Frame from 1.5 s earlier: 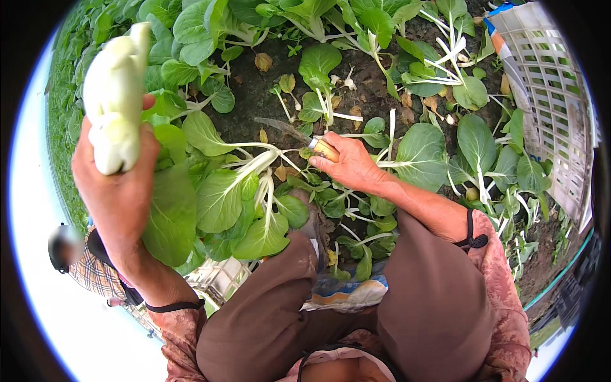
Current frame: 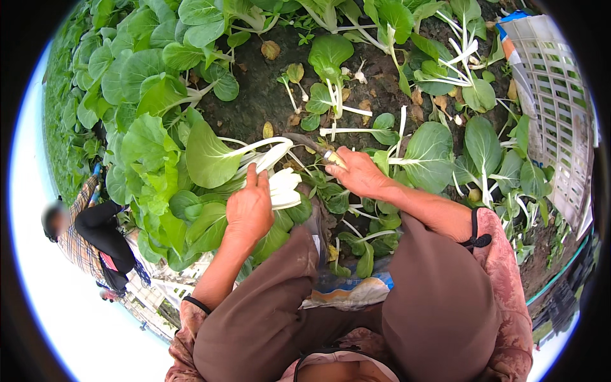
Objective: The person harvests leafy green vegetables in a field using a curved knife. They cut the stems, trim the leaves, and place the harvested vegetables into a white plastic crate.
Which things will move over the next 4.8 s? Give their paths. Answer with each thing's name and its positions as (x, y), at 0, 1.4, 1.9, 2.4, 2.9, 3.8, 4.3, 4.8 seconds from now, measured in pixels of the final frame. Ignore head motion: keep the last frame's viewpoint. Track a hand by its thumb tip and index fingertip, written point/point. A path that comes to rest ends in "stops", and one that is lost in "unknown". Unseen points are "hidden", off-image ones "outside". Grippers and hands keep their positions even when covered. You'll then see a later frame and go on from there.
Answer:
curved knife with wooden handle: (315, 147) hidden hidden outside (337, 94) (301, 157) (301, 121) (213, 50)
bunch of bok choy: (250, 202) (148, 327) (205, 321) (245, 289) (231, 314) hidden hidden hidden
bunch of bok choy: hidden hidden hidden hidden hidden (272, 206) (266, 202) (242, 181)
left hand: (260, 204)/(261, 172) (118, 320)/(95, 293) (205, 338)/(203, 330) (242, 301)/(249, 292) (224, 328)/(225, 326) (266, 167)/(260, 161) (270, 159)/(262, 149) (229, 94)/(259, 102)
right hand: (328, 170)/(337, 162) (87, 319)/(76, 294) (134, 71)/(150, 49) outside (377, 139)/(390, 135) (304, 171)/(315, 164) (313, 152)/(323, 142) (230, 88)/(243, 80)

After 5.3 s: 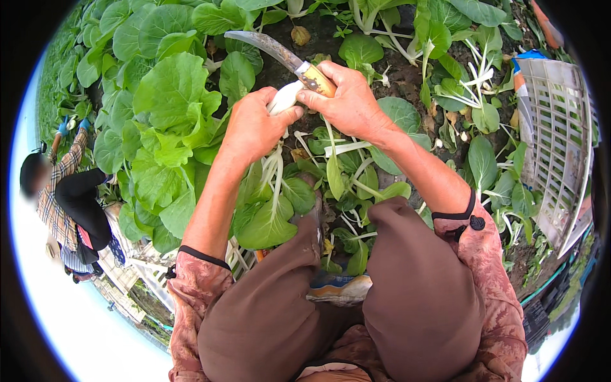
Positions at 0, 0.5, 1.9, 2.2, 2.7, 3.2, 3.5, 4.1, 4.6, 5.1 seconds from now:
curved knife with wooden handle: (286, 59) (282, 53) (313, 161) (303, 75) (248, 29) (334, 24) (311, 123) (321, 150) (277, 140) (279, 122)
bunch of bok choy: (271, 167) (282, 160) (261, 202) (267, 179) (274, 146) (200, 161) (239, 194) (252, 192) (220, 205) (160, 184)
large light green ruffled leafy plant: (174, 129) (174, 129) (174, 129) (174, 129) (174, 129) (174, 129) (174, 129) (174, 129) (174, 129) (159, 140)
left hand: (298, 110)/(285, 107) (298, 113)/(302, 109) (264, 181)/(255, 173) (275, 145)/(270, 136) (266, 96)/(278, 87) (197, 102)/(194, 101) (283, 169)/(286, 151) (298, 181)/(295, 170) (277, 202)/(278, 184) (205, 173)/(206, 159)
right hand: (300, 96)/(317, 89) (293, 98)/(301, 86) (320, 172)/(329, 163) (308, 114)/(305, 104) (260, 72)/(275, 65) (323, 66)/(336, 49) (319, 142)/(326, 132) (337, 157)/(340, 148) (299, 149)/(302, 137) (290, 141)/(298, 135)

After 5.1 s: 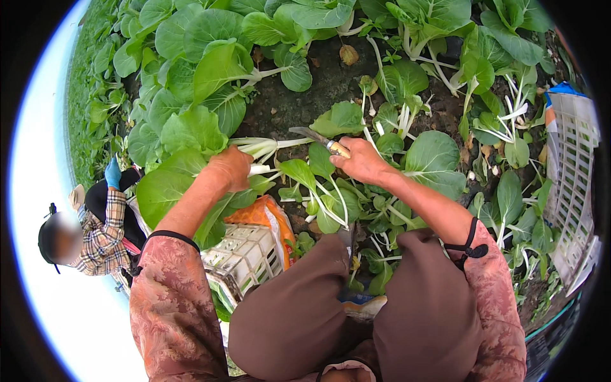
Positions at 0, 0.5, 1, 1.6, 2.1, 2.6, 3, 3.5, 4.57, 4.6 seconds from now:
curved knife with wooden handle: (323, 140) (318, 135) (358, 130) (468, 227) (482, 220) (475, 124) (462, 113) (456, 109) (504, 78) (506, 74)
bunch of bok choy: (196, 186) (242, 195) (226, 191) (344, 214) (239, 203) (426, 63) (371, 79) (366, 90) (404, 162) (408, 165)
large light green ruffled leafy plant: (200, 143) (217, 155) (192, 198) (311, 60) (537, 238) stops
left hand: (243, 181)/(245, 168) (283, 173)/(279, 137) (269, 179)/(263, 170) (455, 222)/(470, 196) (382, 199)/(397, 183) (476, 103)/(478, 93) (419, 101)/(425, 94) (413, 109)/(422, 94) (433, 155)/(437, 138) (438, 152)/(437, 137)
right hand: (331, 160)/(339, 154) (329, 154)/(339, 151) (368, 158)/(377, 157) (459, 247)/(461, 250) (469, 239)/(470, 240) (478, 140)/(473, 149) (461, 128)/(461, 137) (453, 123)/(455, 133) (491, 117)/(485, 98) (490, 109)/(483, 93)

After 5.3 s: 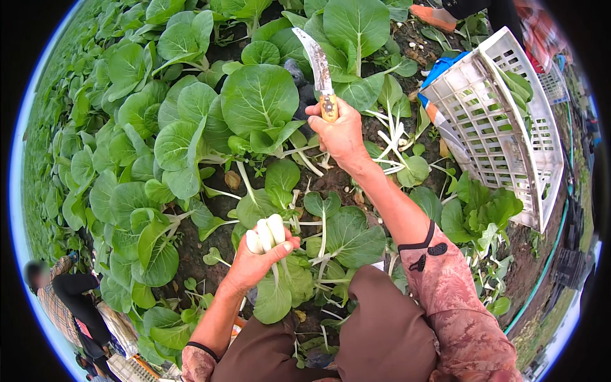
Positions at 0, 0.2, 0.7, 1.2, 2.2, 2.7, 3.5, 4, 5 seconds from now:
curved knife with wooden handle: (322, 76) (302, 99) outside (151, 4) (298, 166) (297, 169) (312, 138) (287, 121) (147, 220)
bunch of bok choy: (273, 265) (279, 266) (281, 286) (265, 284) (229, 231) (229, 240) (234, 257) (216, 262) (210, 288)
grey cloth: (302, 88) (299, 77) (286, 46) (114, 38) (143, 42) stops
left hand: (294, 245)/(290, 234) (304, 245)/(299, 234) (321, 271)/(316, 251) (317, 268)/(313, 251) (260, 213)/(258, 197) (256, 217)/(255, 198) (244, 237)/(239, 218) (237, 241)/(226, 208) (200, 272)/(185, 245)
right hand: (308, 123)/(313, 117) (297, 114)/(307, 103) (248, 8)/(255, 3) (160, 9)/(170, 2) (307, 180)/(313, 189) (304, 181)/(305, 187) (307, 180)/(313, 169) (269, 168)/(277, 158) (181, 261)/(196, 246)

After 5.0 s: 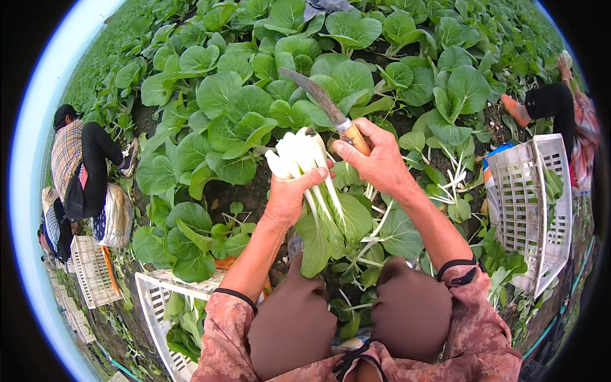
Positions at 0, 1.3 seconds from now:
curved knife with wooden handle: (329, 107) (476, 191)
bunch of bok choy: (315, 191) outside
left hand: (324, 171)/(318, 149) outside/(135, 381)
right hand: (337, 146)/(345, 148) (488, 200)/(480, 213)

